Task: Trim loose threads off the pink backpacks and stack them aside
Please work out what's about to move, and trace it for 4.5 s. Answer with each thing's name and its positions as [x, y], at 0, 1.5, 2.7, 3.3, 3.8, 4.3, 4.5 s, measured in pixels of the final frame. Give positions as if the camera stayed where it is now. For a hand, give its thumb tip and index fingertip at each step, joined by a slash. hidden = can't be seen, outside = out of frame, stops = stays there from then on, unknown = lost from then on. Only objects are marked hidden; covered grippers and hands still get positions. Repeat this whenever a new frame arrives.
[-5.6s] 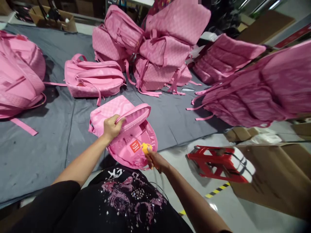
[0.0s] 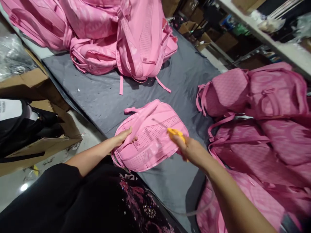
yellow tool with metal tip: [175, 135] [195, 177] [158, 183] [166, 194] [149, 196] stops
pink patterned backpack: [150, 136] [157, 136] [162, 139] [164, 139] [167, 142] [167, 145] [166, 145]
left hand: [130, 125]/[136, 135] [148, 149]/[148, 148] [136, 130]/[137, 137] [135, 131]/[140, 139] [141, 138]/[144, 145] [145, 141]/[144, 147] [146, 148]/[145, 144]
right hand: [167, 138]/[170, 149] [196, 176]/[191, 184] [156, 186]/[158, 189] [164, 201]/[164, 202] [149, 204]/[149, 205] [147, 195]/[146, 198] [148, 199]/[147, 201]

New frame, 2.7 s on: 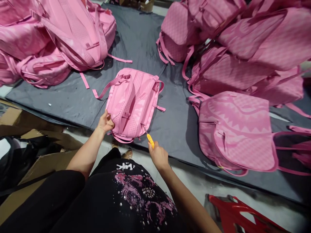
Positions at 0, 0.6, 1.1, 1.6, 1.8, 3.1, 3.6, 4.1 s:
yellow tool with metal tip: [150, 140] [158, 144] [145, 154] [146, 153] [145, 153] hidden [153, 156] [157, 162]
pink patterned backpack: [133, 104] [133, 102] [135, 102] [135, 104] [134, 105] [138, 100] [147, 89] [133, 102]
left hand: [107, 108]/[110, 113] [108, 109]/[114, 113] [114, 111]/[118, 115] [117, 112]/[119, 117] [120, 116]/[119, 115] [141, 134]/[143, 119] [135, 107]/[125, 99] [136, 132]/[142, 123]
right hand: [148, 143]/[153, 145] [157, 150]/[161, 152] [145, 158]/[149, 161] [143, 154]/[146, 157] [145, 156]/[148, 159] unknown

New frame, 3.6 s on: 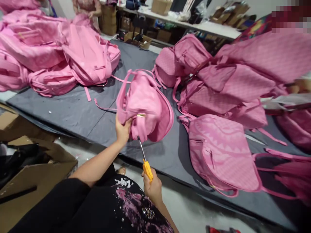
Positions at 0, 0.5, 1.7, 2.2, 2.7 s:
yellow tool with metal tip: [147, 170] [151, 179] [141, 161] hidden hidden
pink patterned backpack: [144, 107] [131, 117] [145, 119] [142, 112] [143, 113]
left hand: [133, 121]/[125, 113] [132, 145]/[138, 136] [149, 115]/[149, 118] [144, 106]/[138, 110] [149, 109]/[141, 112]
right hand: [145, 173]/[143, 172] [151, 180]/[149, 185] [140, 157]/[141, 159] [153, 127]/[154, 130] unknown

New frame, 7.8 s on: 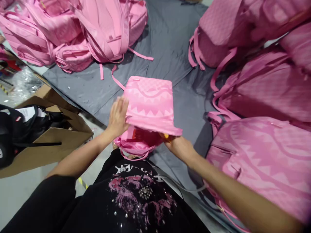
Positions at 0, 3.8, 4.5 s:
yellow tool with metal tip: [167, 136] [157, 109] [123, 97]
pink patterned backpack: [147, 113] [206, 84] [206, 84]
pink patterned backpack: [108, 29] [108, 88] [107, 90]
left hand: [133, 121]/[130, 110] [123, 121]/[125, 120] [92, 98]/[101, 103]
right hand: [164, 139]/[165, 136] [151, 112]/[154, 113] [120, 90]/[127, 94]

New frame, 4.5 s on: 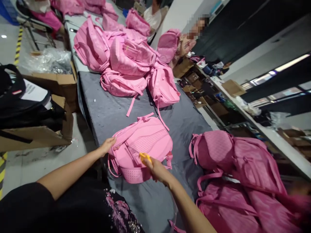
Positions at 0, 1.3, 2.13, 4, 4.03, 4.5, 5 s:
yellow tool with metal tip: [145, 158] [185, 199] [135, 214] hidden hidden [133, 194] [114, 224]
pink patterned backpack: [141, 149] [139, 146] hidden [148, 151] stops
left hand: [118, 137]/[120, 143] [130, 152]/[133, 159] unknown
right hand: [149, 154]/[149, 155] [176, 200]/[174, 209] [130, 220]/[131, 222] unknown

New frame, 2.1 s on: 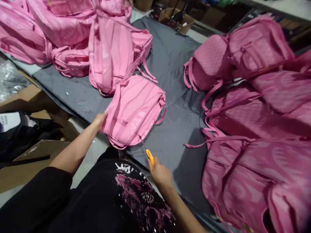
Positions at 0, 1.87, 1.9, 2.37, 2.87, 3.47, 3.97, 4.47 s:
yellow tool with metal tip: [150, 157] hidden hidden [142, 145] [138, 170] [129, 156] [146, 162] [155, 168]
pink patterned backpack: hidden [135, 106] [136, 106] [137, 106] [136, 105] [137, 105] [153, 108] [162, 127]

